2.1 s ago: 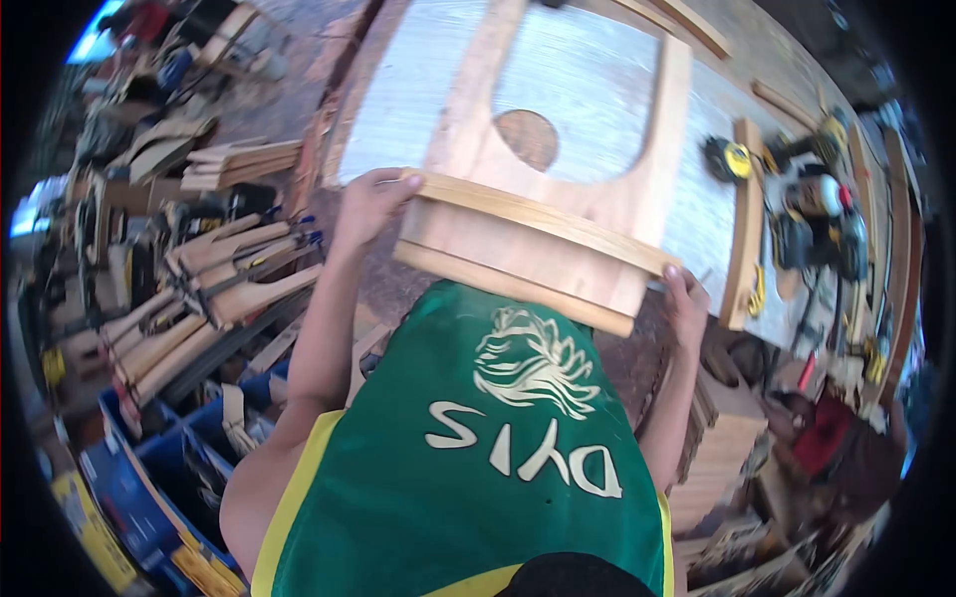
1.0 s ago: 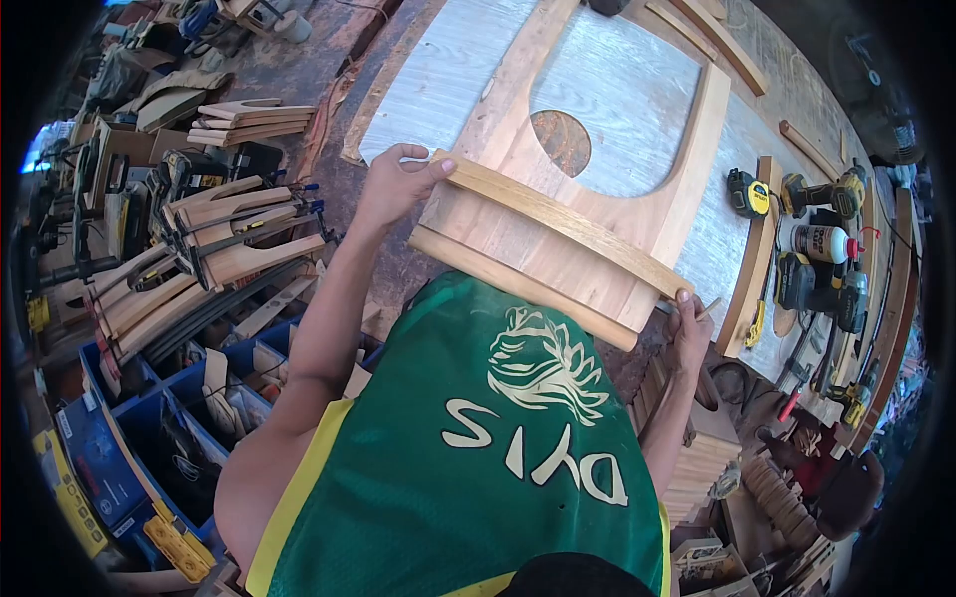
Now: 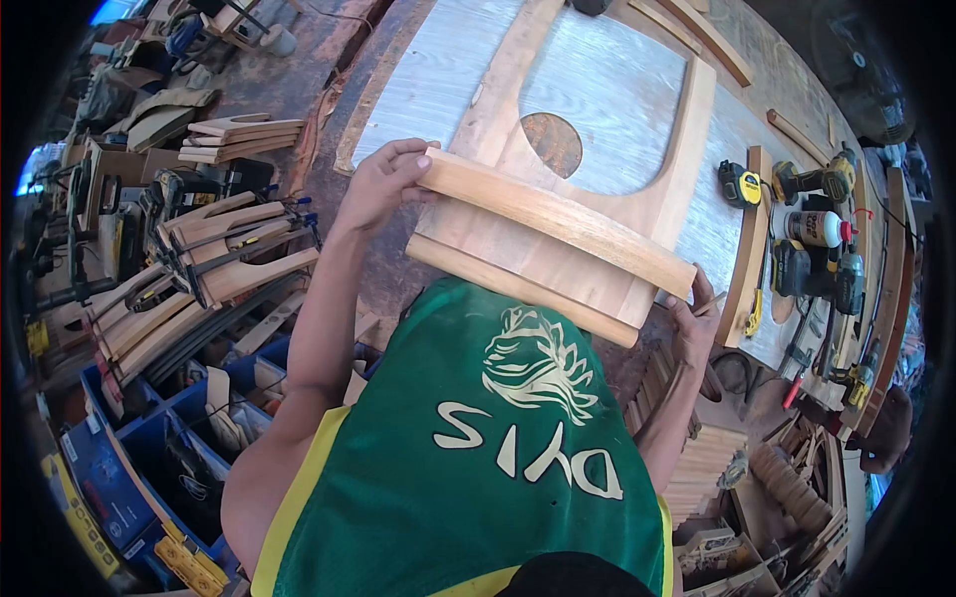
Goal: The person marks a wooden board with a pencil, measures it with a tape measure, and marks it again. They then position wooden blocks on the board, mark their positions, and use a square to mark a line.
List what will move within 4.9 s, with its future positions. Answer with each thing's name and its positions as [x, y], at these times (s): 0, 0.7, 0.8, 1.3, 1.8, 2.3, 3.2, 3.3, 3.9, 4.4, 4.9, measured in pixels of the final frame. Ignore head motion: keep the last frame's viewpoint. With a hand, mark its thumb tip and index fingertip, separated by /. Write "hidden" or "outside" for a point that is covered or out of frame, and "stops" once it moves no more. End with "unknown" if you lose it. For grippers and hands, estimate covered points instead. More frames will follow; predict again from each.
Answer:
curved wooden strip: [562, 218] [554, 217] [557, 219] [570, 224] [573, 226] [576, 230] [566, 224] stops
left hand: [430, 164]/[425, 142] [422, 151]/[424, 154] [425, 154]/[430, 163] [445, 160]/[439, 168] [446, 162]/[439, 166] [442, 160]/[435, 165] [447, 164]/[438, 168] [444, 161]/[438, 165] stops
right hand: [669, 297]/[688, 268] [673, 292]/[675, 275] [677, 289]/[670, 281] [678, 282]/[669, 285] stops

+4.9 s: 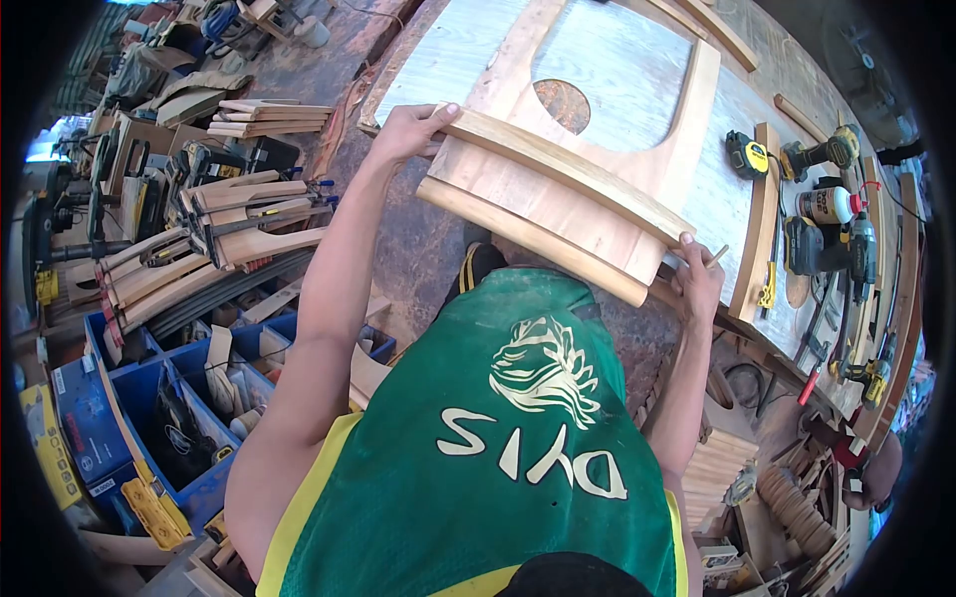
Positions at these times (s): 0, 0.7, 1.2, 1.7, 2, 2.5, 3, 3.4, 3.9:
pencil: [717, 257] [716, 253] [714, 256] [713, 253] [720, 250] [473, 179] [484, 166] [704, 290] [710, 179]
left hand: [460, 106]/[448, 115] [461, 106]/[452, 116] [464, 111]/[442, 89] [484, 124]/[575, 162] [528, 128]/[579, 173] [538, 140]/[576, 172] [536, 146]/[578, 171] [532, 136]/[580, 168] [532, 146]/[581, 171]
right hand: [686, 234]/[680, 250] [685, 236]/[677, 248] [685, 237]/[676, 249] [684, 233]/[678, 248] [699, 238]/[695, 246] [465, 168]/[468, 162] [476, 156]/[483, 158] [701, 277]/[698, 278] [713, 180]/[706, 175]

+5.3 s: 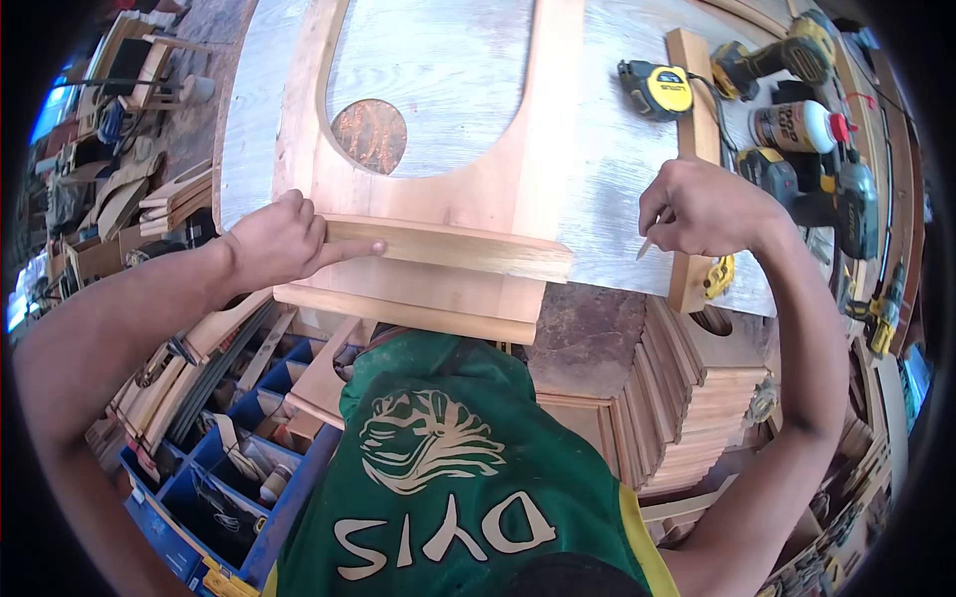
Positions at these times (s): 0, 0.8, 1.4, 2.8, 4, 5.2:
curved wooden strip: [426, 245] [383, 238] [393, 196] [394, 196] [388, 192] [398, 195]
left hand: [311, 244]/[379, 242] [255, 241]/[241, 201] [260, 194]/[269, 187] stops
right hand: [655, 233]/[648, 224] [566, 284]/[587, 247] [566, 229]/[567, 221] stops

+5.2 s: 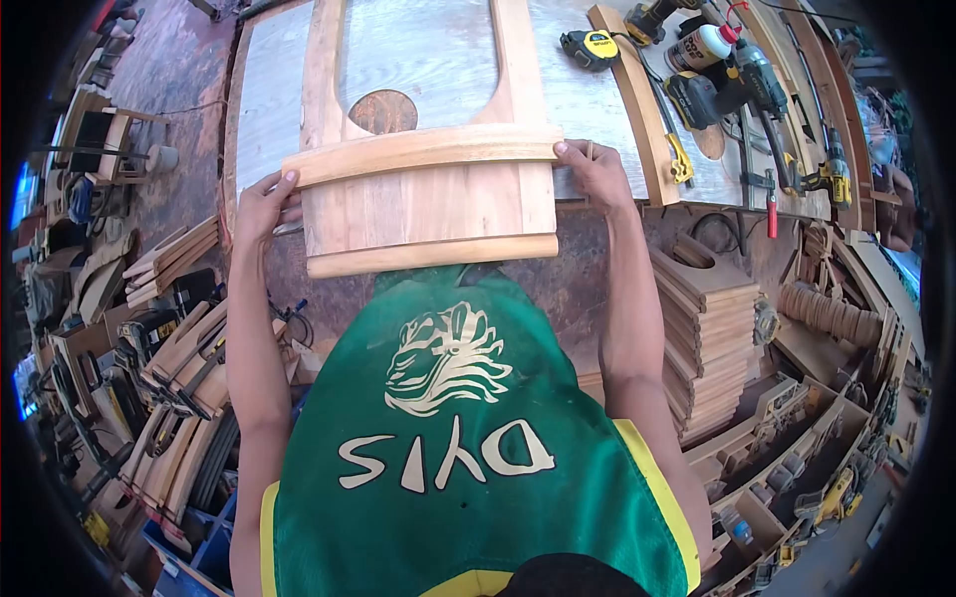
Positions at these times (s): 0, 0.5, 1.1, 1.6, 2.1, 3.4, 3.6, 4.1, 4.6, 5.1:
curved wooden strip: [423, 149] [422, 149] [420, 148] [401, 149] [385, 149] [401, 148] [405, 148] [419, 150] [420, 148] [435, 149]
pencil: hidden hidden hidden hidden [310, 114] [448, 91] [458, 92] [569, 87] [618, 119] hidden
left hand: [295, 171]/[292, 174] [296, 169]/[293, 175] [311, 179]/[312, 167] [373, 209]/[347, 152] [353, 202]/[347, 153] [364, 207]/[350, 154] [362, 205]/[349, 154] [363, 207]/[349, 152] [353, 193]/[343, 152] [337, 190]/[336, 136]
right hand: [558, 148]/[557, 153] [557, 147]/[556, 150] [558, 147]/[559, 153] [587, 53]/[567, 77] [304, 115]/[310, 118] [443, 85]/[452, 95] [455, 84]/[464, 95] [554, 77]/[573, 90] [597, 104]/[606, 125] [568, 166]/[586, 127]

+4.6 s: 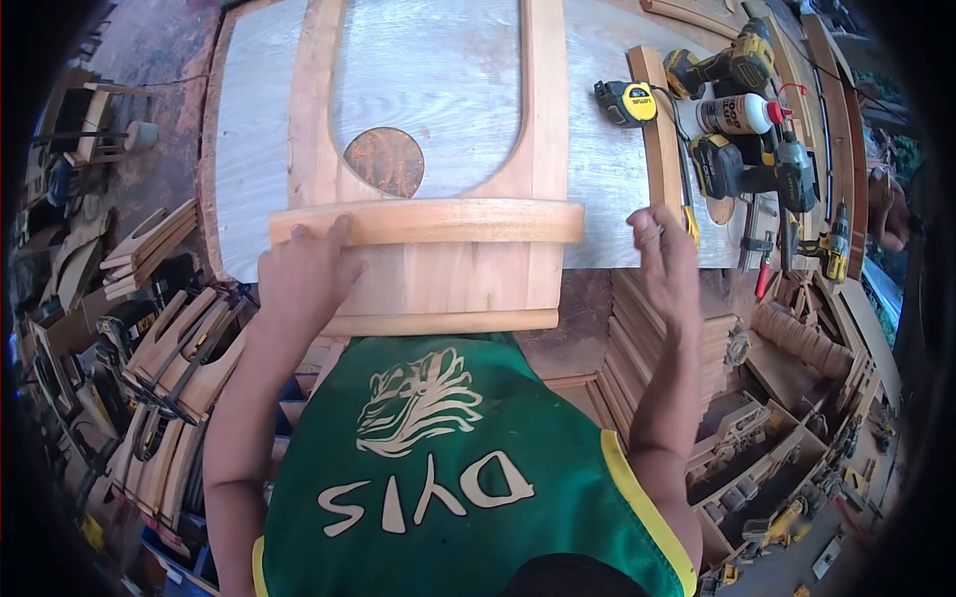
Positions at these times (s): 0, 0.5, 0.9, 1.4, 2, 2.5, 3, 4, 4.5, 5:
curved wooden strip: [429, 221] [443, 213] [474, 295] [512, 253] [600, 199] hidden hidden [571, 199] [287, 221] [284, 191]
wooden panel with U-shaped cutout: [429, 254] [429, 254] [429, 254] [429, 254] [420, 234] [642, 245] [643, 245] [438, 203] [420, 223] [420, 223]
left hand: [353, 272]/[340, 218] [333, 256]/[332, 197] [319, 272]/[341, 228] [323, 324]/[230, 313] [339, 328]/[328, 299] [589, 501]/[542, 514] [591, 488]/[573, 510] [338, 325]/[344, 307] [287, 273]/[270, 236] [300, 188]/[286, 138]
right hand: [635, 216]/[636, 228] [585, 256]/[611, 215] [576, 346]/[598, 307] [561, 390]/[565, 370] [600, 299]/[621, 302] [612, 300]/[631, 295] [608, 300]/[628, 297] [570, 311]/[572, 301] [345, 323]/[374, 306] [285, 312]/[310, 297]

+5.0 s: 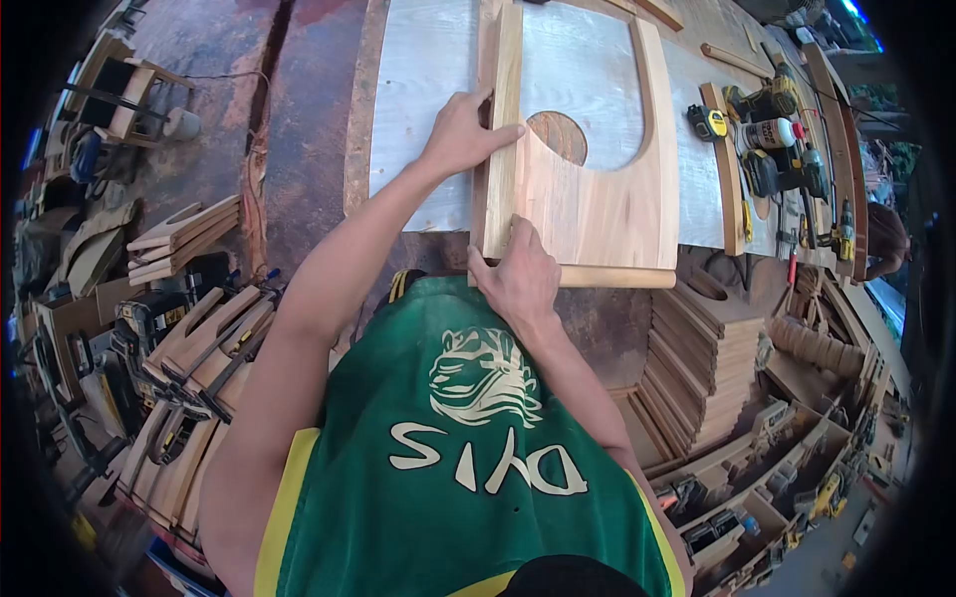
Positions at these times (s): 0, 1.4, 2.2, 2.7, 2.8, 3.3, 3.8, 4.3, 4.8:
left hand: [518, 133]/[488, 94] [506, 145]/[478, 116] [508, 144]/[481, 121] [506, 145]/[481, 126] [506, 145]/[481, 127] [505, 136]/[474, 109] [519, 132]/[478, 107] [515, 130]/[476, 93] [514, 131]/[477, 93]
right hand: [478, 248]/[514, 233] [472, 268]/[511, 240] [474, 268]/[505, 241] [469, 265]/[506, 244] [469, 265]/[504, 244] [472, 267]/[503, 255] stops

